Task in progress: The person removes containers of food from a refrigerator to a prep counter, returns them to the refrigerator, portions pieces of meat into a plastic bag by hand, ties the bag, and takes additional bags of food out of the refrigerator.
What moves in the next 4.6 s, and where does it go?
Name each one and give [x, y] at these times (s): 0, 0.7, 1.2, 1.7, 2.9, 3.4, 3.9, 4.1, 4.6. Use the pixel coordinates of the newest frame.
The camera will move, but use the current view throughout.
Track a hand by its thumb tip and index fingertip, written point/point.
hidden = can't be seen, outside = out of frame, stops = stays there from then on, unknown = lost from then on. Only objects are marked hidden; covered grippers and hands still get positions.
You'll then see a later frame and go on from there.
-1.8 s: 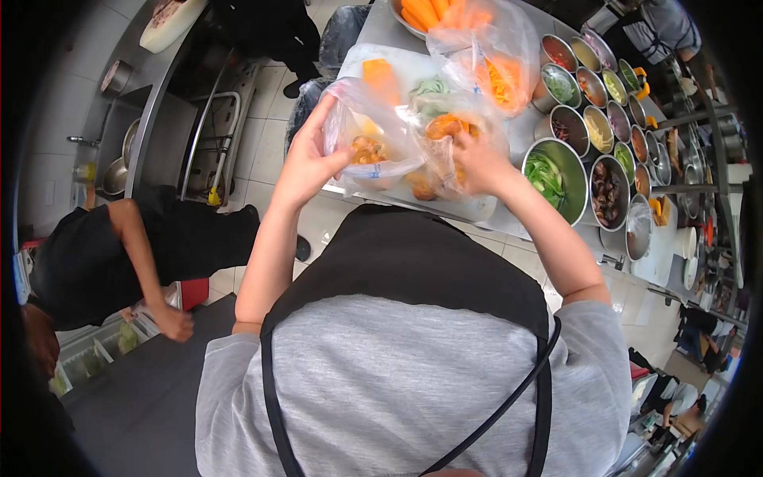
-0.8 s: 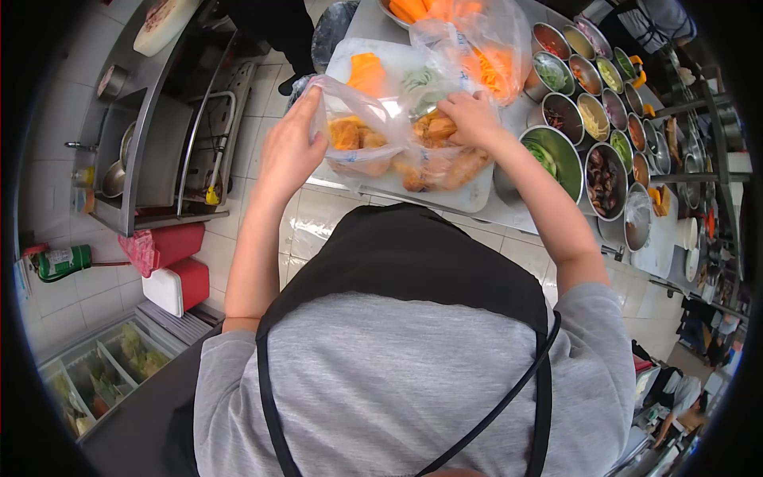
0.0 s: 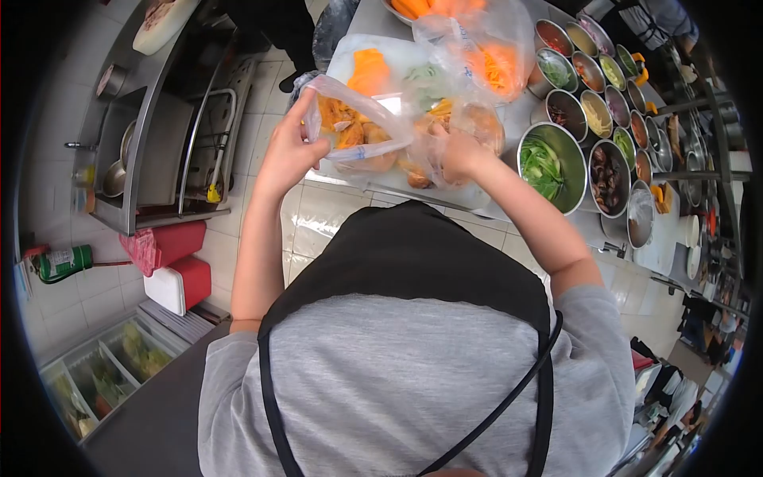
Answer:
clear plastic bag with blue print, holding marinated meat: [358, 128] [344, 129] [354, 122] [346, 125] [356, 120] [354, 127] [396, 121] [398, 120] [385, 129]
thin crumpled clear plastic bag: [459, 141] [459, 141] [459, 141] [459, 141] [459, 141] [459, 141] [477, 97] [466, 95] [456, 59]
large handful of orange marinated meat: hidden hidden hidden hidden [476, 127] [479, 123] [480, 121] [473, 120] [469, 62]
left hand: [323, 141]/[311, 88] [321, 138]/[307, 83] [325, 137]/[313, 81] [318, 139]/[310, 79] [326, 132]/[314, 63] [330, 133]/[314, 69] [359, 131]/[360, 71] [366, 139]/[377, 73] [424, 43]/[409, 7]
right hand: [443, 169]/[426, 145] [376, 108]/[362, 95] [441, 135]/[429, 123] [378, 104]/[368, 83] [506, 60]/[530, 27] [369, 119]/[379, 111] [479, 113]/[481, 105] [465, 113]/[473, 98] [469, 67]/[469, 46]

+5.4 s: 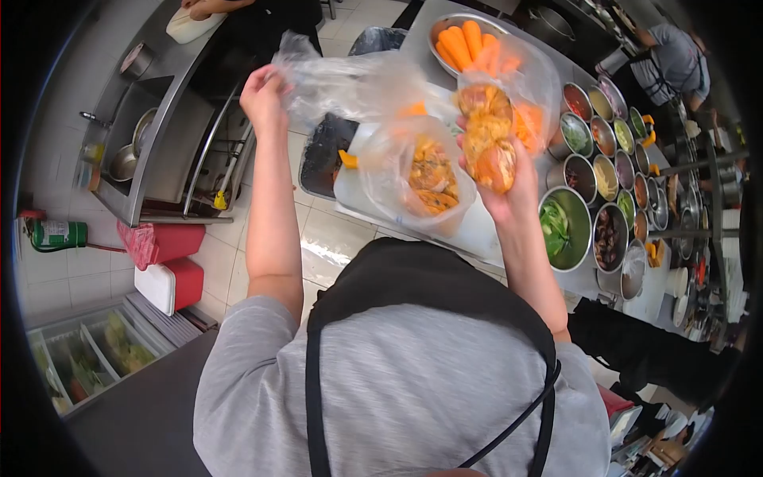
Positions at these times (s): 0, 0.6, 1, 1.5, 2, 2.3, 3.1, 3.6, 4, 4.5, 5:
clear plastic bag with blue print, holding marinated meat: [420, 175] [420, 175] [420, 175] [424, 186] [456, 177] [481, 181] [447, 213] [462, 214] [470, 216] [456, 225] [540, 223]
thin crumpled clear plastic bag: [340, 86] [309, 115] hidden hidden hidden hidden hidden hidden hidden hidden hidden
large handful of orange marinated meat: [488, 136] [547, 173] [530, 183] [439, 138] hidden hidden hidden hidden hidden hidden hidden
left hand: [278, 71]/[274, 64] [295, 104]/[298, 100] [368, 60]/[342, 47] [400, 137]/[407, 109] [433, 106]/[453, 97] [438, 114]/[456, 111] [479, 194]/[471, 150] [488, 212]/[486, 183] [494, 208]/[494, 187] [482, 218]/[492, 209] [687, 240]/[684, 224]
right hand: [513, 129]/[493, 110] [560, 162]/[538, 142] [553, 166]/[530, 144] [443, 158]/[464, 136] [479, 237]/[496, 229] [520, 224]/[540, 221] [416, 214]/[421, 202] [532, 223]/[533, 197] [521, 208]/[524, 188] [506, 238]/[513, 240] [693, 200]/[699, 201]

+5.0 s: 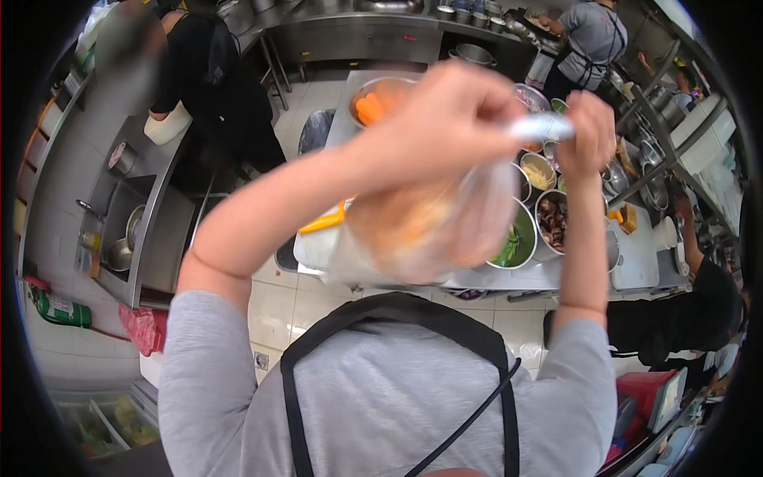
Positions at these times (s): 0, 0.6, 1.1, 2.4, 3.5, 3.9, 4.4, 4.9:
clear plastic bag with blue print, holding marinated meat: [423, 215] [414, 129] [406, 258] [401, 259] outside outside outside outside
left hand: [506, 140]/[504, 133] [430, 82]/[426, 79] [403, 228]/[402, 218] [394, 235]/[391, 229] unknown
right hand: [553, 119]/[555, 115] [427, 101]/[421, 111] [406, 219]/[403, 225] [393, 223]/[392, 222] [199, 465]/[202, 476] [160, 463]/[163, 469] outside outside

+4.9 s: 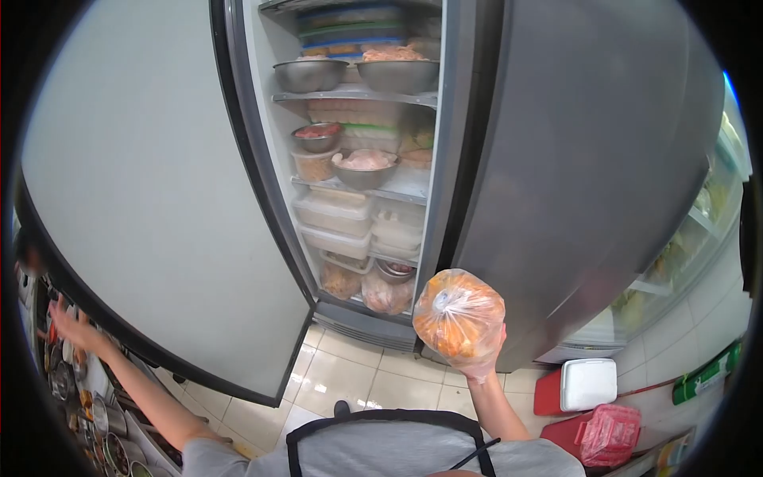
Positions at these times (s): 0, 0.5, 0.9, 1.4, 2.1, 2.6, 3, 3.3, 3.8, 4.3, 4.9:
clear plastic bag with blue print, holding marinated meat: [459, 317] [311, 247] [308, 217] [249, 206] [209, 222] [220, 211] [248, 226] [253, 232] [232, 266] [239, 258] [265, 265]
grey refrigerator door: [155, 203] [184, 144] stops
steel bowl of shredded meat: [398, 72] [398, 72] [398, 72] [388, 70] [385, 70] [378, 62] [391, 73] [394, 77] [394, 77] [394, 77] hidden
plastic bag of green and yellow food: [418, 134] [418, 134] [418, 134] [418, 134] [418, 134] [418, 134] [418, 134] [418, 134] [417, 128] [414, 119] [384, 267]
left hand: [64, 301]/[64, 289] [281, 264]/[319, 254] [283, 239]/[309, 222] [224, 217]/[240, 201] [186, 236]/[205, 218] [193, 225]/[214, 206] [220, 232]/[239, 217] [227, 236]/[244, 225] [209, 273]/[221, 265] [223, 264]/[233, 255] [244, 266]/[260, 262]
right hand: [506, 314]/[472, 295] [318, 268]/[353, 227] [301, 231]/[346, 201] [375, 81]/[409, 59] [358, 80]/[393, 70] [355, 68]/[391, 57] [384, 88]/[405, 74] [412, 144]/[417, 142] [412, 115]/[421, 115] [418, 112]/[428, 117] [407, 268]/[404, 266]

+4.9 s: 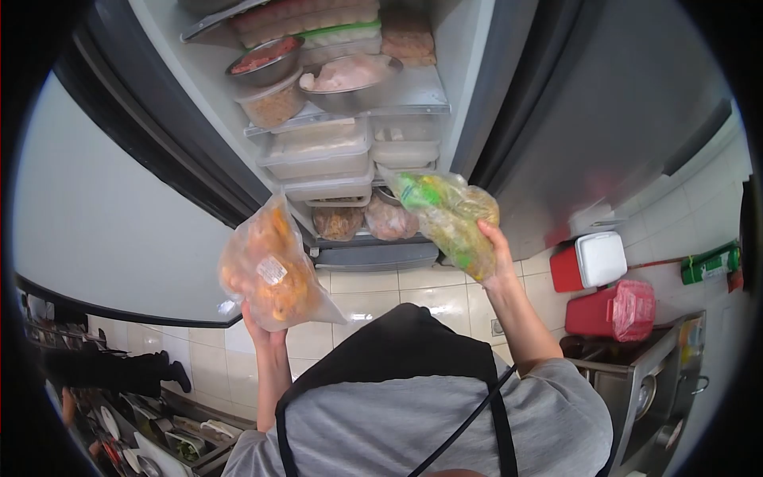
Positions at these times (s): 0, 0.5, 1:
clear plastic bag with blue print, holding marinated meat: [269, 270] [286, 275] [286, 286]
plastic bag of green and yellow food: [448, 218] [437, 229] [418, 217]
left hand: [246, 288]/[260, 269] [265, 304]/[269, 277] [268, 317]/[265, 288]
right hand: [484, 215]/[464, 206] [469, 237]/[454, 218] [438, 228]/[431, 203]

